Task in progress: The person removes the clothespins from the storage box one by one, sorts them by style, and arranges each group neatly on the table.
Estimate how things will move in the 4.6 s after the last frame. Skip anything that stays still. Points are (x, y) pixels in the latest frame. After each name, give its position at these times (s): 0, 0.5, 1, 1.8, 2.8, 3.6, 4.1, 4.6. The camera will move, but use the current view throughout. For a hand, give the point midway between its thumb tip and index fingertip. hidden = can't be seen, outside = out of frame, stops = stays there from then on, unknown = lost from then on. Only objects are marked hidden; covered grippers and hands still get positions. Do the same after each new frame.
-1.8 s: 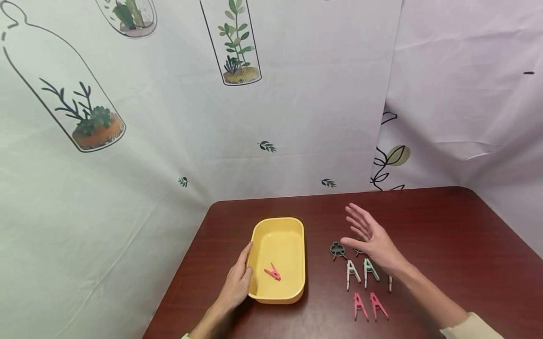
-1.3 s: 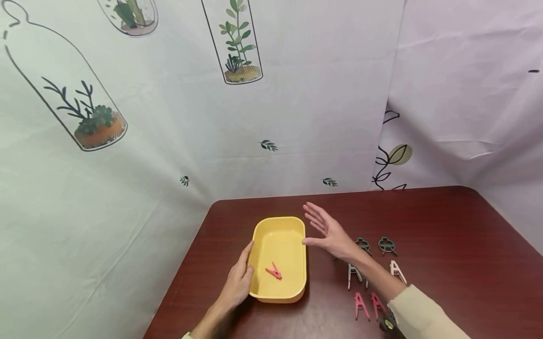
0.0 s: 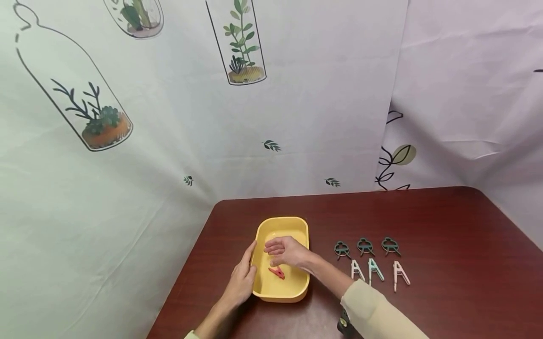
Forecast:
pink clothespin: (277, 272) (277, 272) (274, 272) (268, 263) (270, 249) (266, 239) (270, 230) (289, 216)
right hand: (264, 258) (268, 274) (268, 273) (264, 266) (265, 252) (265, 239) (271, 228) (292, 215)

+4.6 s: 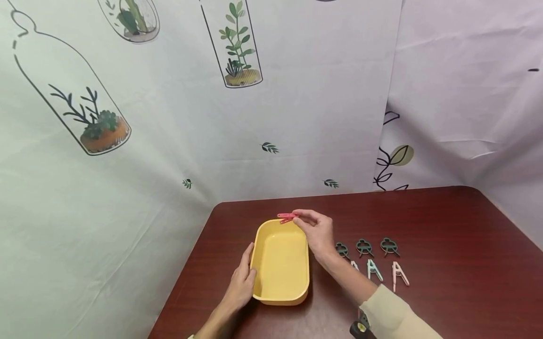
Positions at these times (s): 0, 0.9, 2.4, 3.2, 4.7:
pink clothespin: (287, 218) (332, 208) (392, 267) (401, 303) (399, 307)
right hand: (290, 217) (339, 207) (394, 262) (396, 296) (402, 310)

